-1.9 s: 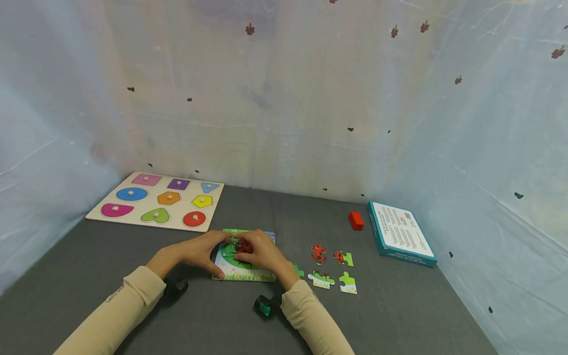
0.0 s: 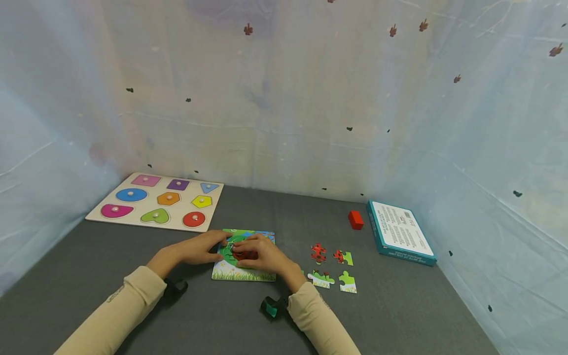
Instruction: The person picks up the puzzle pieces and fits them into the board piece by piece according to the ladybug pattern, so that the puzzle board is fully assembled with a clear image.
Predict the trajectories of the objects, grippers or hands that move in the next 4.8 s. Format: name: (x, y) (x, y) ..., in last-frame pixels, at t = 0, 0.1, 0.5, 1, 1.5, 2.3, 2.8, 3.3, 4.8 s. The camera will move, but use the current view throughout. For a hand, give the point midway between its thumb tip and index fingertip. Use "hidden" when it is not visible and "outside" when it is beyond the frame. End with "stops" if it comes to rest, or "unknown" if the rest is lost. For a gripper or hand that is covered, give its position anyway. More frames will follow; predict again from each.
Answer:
left hand: (223, 248) (223, 249) (223, 247) (223, 247) (221, 255) (222, 258) (225, 270) stops
right hand: (231, 259) (231, 260) (230, 260) (230, 259) (232, 256) (233, 264) (232, 263) (238, 257) (318, 251)

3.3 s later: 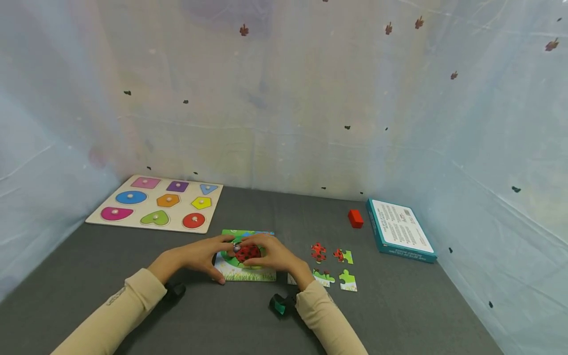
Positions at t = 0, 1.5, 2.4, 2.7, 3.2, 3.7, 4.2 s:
red spotted puzzle piece: (319, 252) (317, 252) (317, 251) (309, 247) (285, 242) (258, 245) (249, 251)
right hand: (238, 257) (318, 250) (316, 254) (309, 251) (285, 245) (258, 249) (248, 255)

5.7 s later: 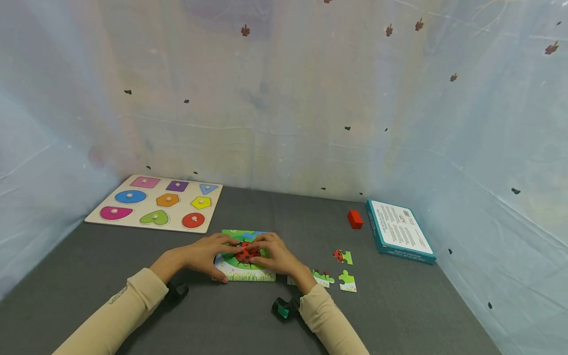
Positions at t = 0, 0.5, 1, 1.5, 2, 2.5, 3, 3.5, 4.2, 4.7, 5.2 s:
right hand: (244, 257) (244, 257) (244, 257) (245, 258) (267, 251) (300, 249) (326, 250) (338, 257) (337, 260) (336, 259) (339, 256)

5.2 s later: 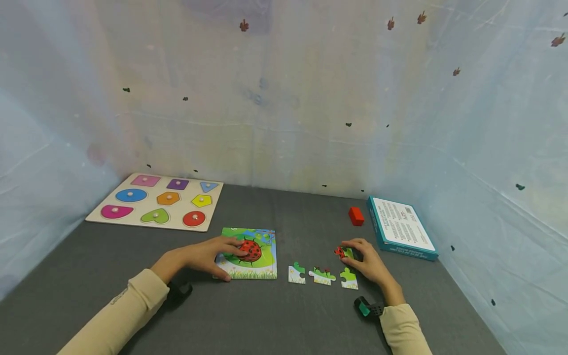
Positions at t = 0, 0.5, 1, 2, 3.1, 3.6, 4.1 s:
red and green puzzle piece: (344, 252) (344, 253) (343, 253) (301, 242) (261, 248) stops
right hand: (340, 254) (346, 255) (346, 255) (304, 244) (266, 251) (264, 255) (263, 258)

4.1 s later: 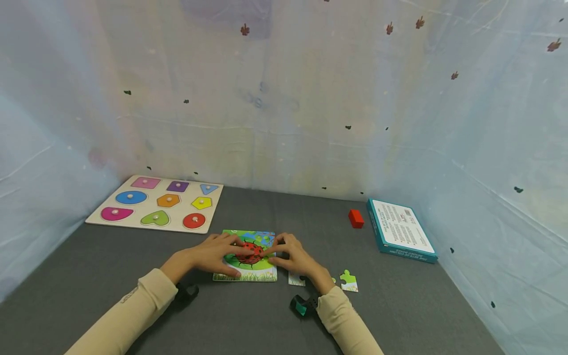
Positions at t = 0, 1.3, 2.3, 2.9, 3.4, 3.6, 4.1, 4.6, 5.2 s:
left hand: (243, 265) (243, 266) (236, 267) (225, 266) stops
right hand: (263, 260) (267, 256) (266, 259) (266, 259) (268, 255) (273, 253) (288, 260) (297, 269) (298, 279)

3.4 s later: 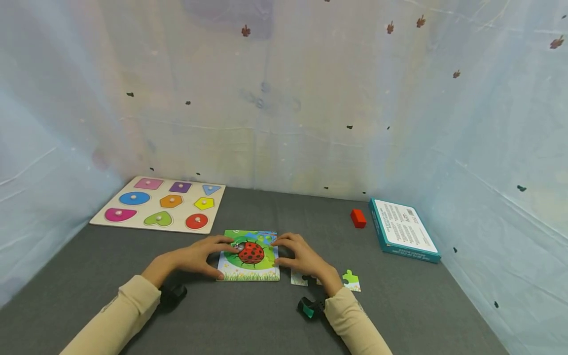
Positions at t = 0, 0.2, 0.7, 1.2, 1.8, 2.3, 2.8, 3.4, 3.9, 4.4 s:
white and green corner puzzle piece: (298, 277) (298, 277) (298, 277) (298, 277) (300, 275) (299, 275) (299, 274) (301, 268) (282, 260) (255, 258)
right hand: (271, 255) (276, 253) (290, 259) (299, 269) (300, 279) (299, 281) (299, 280) (301, 275) (282, 267) (255, 265)

